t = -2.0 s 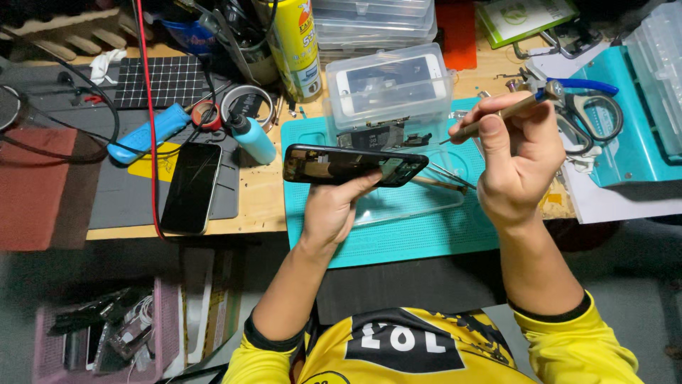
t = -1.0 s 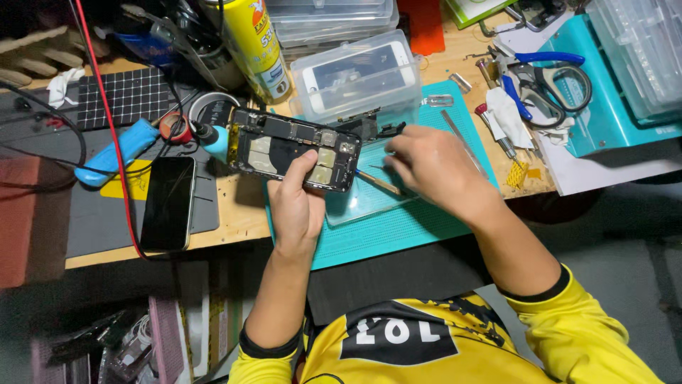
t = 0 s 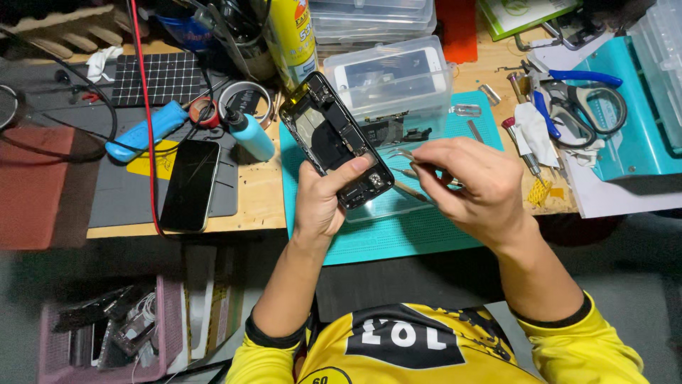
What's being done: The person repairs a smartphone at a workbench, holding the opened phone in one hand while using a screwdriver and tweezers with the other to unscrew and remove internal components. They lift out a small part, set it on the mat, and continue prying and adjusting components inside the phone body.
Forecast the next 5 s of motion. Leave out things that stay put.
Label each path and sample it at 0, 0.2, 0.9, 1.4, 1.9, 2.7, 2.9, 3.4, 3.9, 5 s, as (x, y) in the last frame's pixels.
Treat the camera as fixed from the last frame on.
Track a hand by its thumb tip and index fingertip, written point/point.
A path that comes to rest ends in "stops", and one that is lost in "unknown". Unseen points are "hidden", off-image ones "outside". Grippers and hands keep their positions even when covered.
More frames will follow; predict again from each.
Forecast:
opened black smartphone body: (336, 140) (337, 141) (335, 141) (330, 140) (330, 137) (333, 139) (324, 142) (319, 146) (318, 147) (325, 142)
curved metal tweezers: (424, 163) (420, 165) (417, 166) (415, 166) (414, 155) (412, 157) (436, 153) (410, 152) (419, 166) (411, 151)
piece of yellow tape: (291, 101) (296, 99) (294, 98) (285, 102) (280, 101) (285, 102) (272, 113) (263, 121) (263, 126) (273, 113)
right hand: (418, 164)/(419, 155) (416, 168)/(417, 158) (411, 168)/(413, 158) (415, 171)/(413, 159) (416, 162)/(415, 154) (414, 164)/(412, 154) (424, 151)/(423, 135) (412, 166)/(407, 150) (405, 170)/(396, 157) (404, 158)/(398, 144)

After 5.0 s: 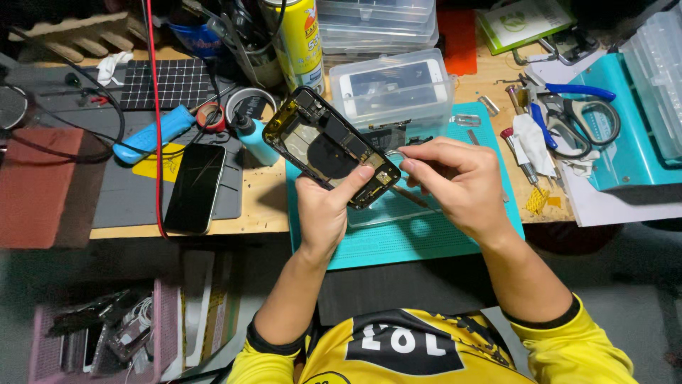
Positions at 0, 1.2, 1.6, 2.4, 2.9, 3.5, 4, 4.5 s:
opened black smartphone body: (331, 147) (258, 150) (262, 147) (303, 145) (333, 142) (340, 145) (340, 148) (343, 151)
curved metal tweezers: (416, 158) (401, 155) (401, 157) (417, 153) (424, 162) (420, 161) (420, 160) (431, 168)
small square camera module: hidden (297, 147) (303, 147) (345, 155) (374, 145) (383, 149) (384, 155) (388, 163)
piece of yellow tape: (281, 118) (200, 128) (204, 126) (255, 112) (281, 116) (291, 121) (292, 128) (297, 121)
left hand: (368, 170)/(362, 153) (291, 159)/(281, 144) (297, 159)/(287, 147) (334, 163)/(335, 156) (364, 163)/(371, 158) (372, 168)/(378, 163) (374, 171)/(375, 163) (372, 175)/(376, 166)
right hand: (408, 165)/(402, 151) (393, 161)/(388, 155) (392, 164)/(389, 157) (399, 157)/(399, 144) (417, 161)/(416, 147) (409, 162)/(414, 150) (405, 163)/(409, 148) (410, 167)/(408, 154)

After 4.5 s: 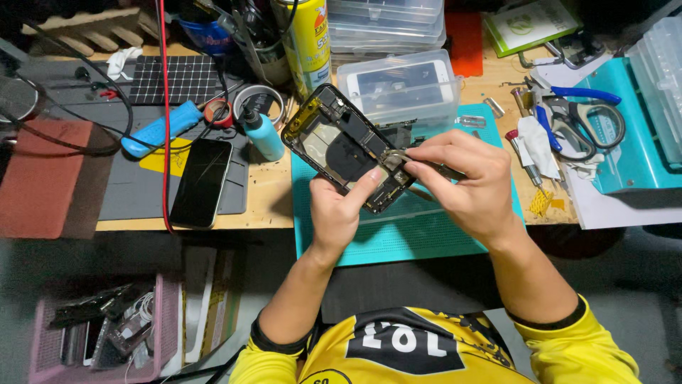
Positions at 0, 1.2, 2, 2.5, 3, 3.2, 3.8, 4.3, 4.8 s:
opened black smartphone body: (347, 148) (339, 147) (345, 153) (348, 152) (349, 153) (341, 148) (337, 146) stops
curved metal tweezers: (435, 166) (435, 164) (429, 170) (433, 174) (436, 168) (444, 164) (432, 169) (409, 175) (403, 167)
small square camera module: (392, 161) (383, 158) (390, 170) (393, 175) (394, 171) (384, 166) (375, 159) stops
piece of yellow tape: (303, 117) (289, 120) (302, 127) (312, 122) (308, 122) (295, 114) (291, 107) (285, 109) (281, 112)
left hand: (376, 173)/(380, 164) (370, 173)/(376, 167) (375, 182)/(376, 169) (377, 182)/(378, 172) (379, 179)/(378, 168) (369, 175)/(369, 159) (361, 166)/(359, 149) stops
right hand: (413, 165)/(412, 151) (422, 166)/(424, 154) (416, 171)/(416, 160) (420, 180)/(421, 164) (424, 172)/(425, 159) (431, 167)/(432, 153) (424, 173)/(419, 157) (409, 177)/(406, 162) (413, 171)/(410, 162)

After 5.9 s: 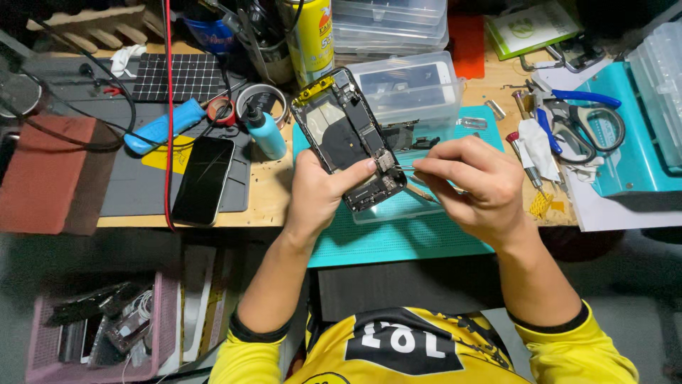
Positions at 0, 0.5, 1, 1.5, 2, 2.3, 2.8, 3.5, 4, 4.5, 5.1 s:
opened black smartphone body: (348, 139) (379, 121) (390, 113) (381, 110) (339, 96) (319, 96) (321, 97) (365, 115) (379, 127) (375, 129) (373, 131)
curved metal tweezers: (420, 171) (440, 158) (445, 146) (478, 128) (463, 143) (413, 178) (379, 177) (460, 149) (450, 154) (451, 165) (451, 170)
small square camera module: (386, 161) (408, 150) (417, 140) (468, 118) (438, 140) (383, 175) (365, 177) hidden hidden hidden hidden
piece of yellow tape: (315, 90) (364, 63) (380, 55) (359, 58) (300, 52) (277, 57) (274, 63) (328, 69) (349, 76) (344, 80) (343, 83)
left hand: (371, 165)/(373, 148) (396, 150)/(400, 133) (406, 140)/(408, 118) (395, 131)/(400, 123) (350, 119)/(357, 113) (334, 118)/(344, 112) (348, 135)/(350, 124) (381, 144)/(386, 134) (394, 161)/(400, 148) (392, 164)/(398, 151) (391, 166)/(397, 151)
right hand: (419, 175)/(419, 161) (446, 162)/(445, 150) (450, 151)/(451, 141) (486, 136)/(485, 126) (465, 153)/(469, 142) (415, 182)/(412, 171) (391, 185)/(384, 176) (451, 151)/(455, 137) (442, 156)/(445, 142) (450, 169)/(449, 155) (447, 172)/(445, 158)

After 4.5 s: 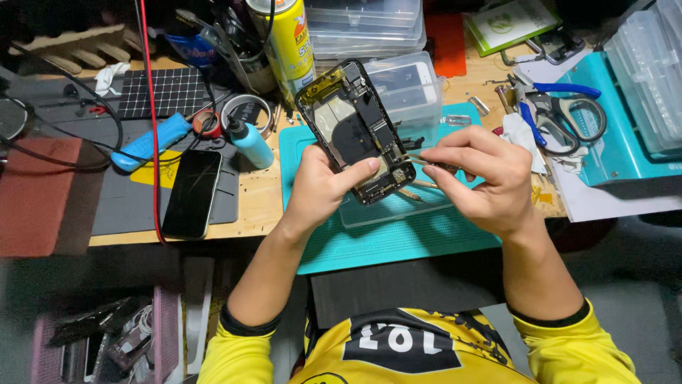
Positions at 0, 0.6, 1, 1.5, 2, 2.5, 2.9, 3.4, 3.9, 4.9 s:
opened black smartphone body: (355, 131) (354, 133) (350, 138) (351, 139) (351, 140) (357, 142) (369, 147) (370, 149) (370, 148) (380, 157)
curved metal tweezers: (432, 162) (432, 166) (441, 150) (429, 152) (425, 154) (440, 151) (426, 144) (424, 146) (423, 145) (423, 138)
piece of yellow tape: (321, 84) (320, 88) (321, 89) (322, 89) (322, 91) (330, 96) (350, 107) (359, 111) (358, 110) (366, 108)
left hand: (374, 164)/(380, 151) (373, 166)/(379, 152) (375, 159)/(374, 149) (373, 153)/(372, 139) (373, 152)/(372, 141) (374, 153)/(377, 148) (390, 164)/(390, 153) (392, 166)/(387, 154) (390, 164)/(386, 151) (389, 167)/(395, 162)
right hand: (431, 166)/(429, 152) (428, 169)/(424, 155) (431, 155)/(430, 136) (421, 156)/(420, 138) (416, 158)/(418, 141) (424, 153)/(426, 134) (416, 145)/(422, 127) (410, 143)/(416, 126) stops

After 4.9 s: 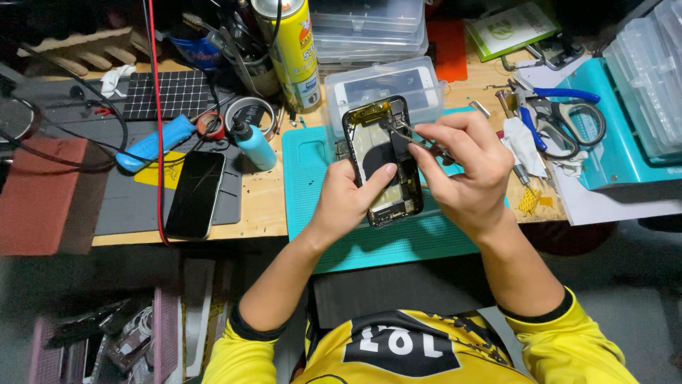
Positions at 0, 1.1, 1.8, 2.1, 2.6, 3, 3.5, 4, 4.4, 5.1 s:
opened black smartphone body: (383, 161) (385, 134) (370, 141) (375, 144) (384, 151) (395, 150) (392, 150) (391, 158) stops
curved metal tweezers: (426, 144) (445, 170) (401, 199) (418, 171) (388, 167) (386, 177) (387, 176) (402, 153) (415, 136) (407, 147)
piece of yellow tape: (370, 113) hidden (352, 133) (336, 140) (345, 152) (352, 156) (356, 155) (367, 148) (381, 140) (367, 144)
left hand: (391, 171)/(397, 166) (360, 149)/(373, 106) (380, 181)/(350, 93) (383, 181)/(361, 106) (391, 197)/(376, 110) (399, 196)/(380, 110) (401, 191)/(378, 112) (398, 194)/(381, 121) (401, 201)/(390, 126) (402, 200)/(385, 118)
right hand: (416, 144)/(422, 129) (393, 190)/(402, 160) (368, 175)/(375, 161) (388, 174)/(394, 139) (395, 179)/(382, 155) (392, 189)/(382, 167) (397, 186)/(388, 165) (418, 156)/(419, 147) (430, 140)/(433, 131) (426, 148)/(428, 140)

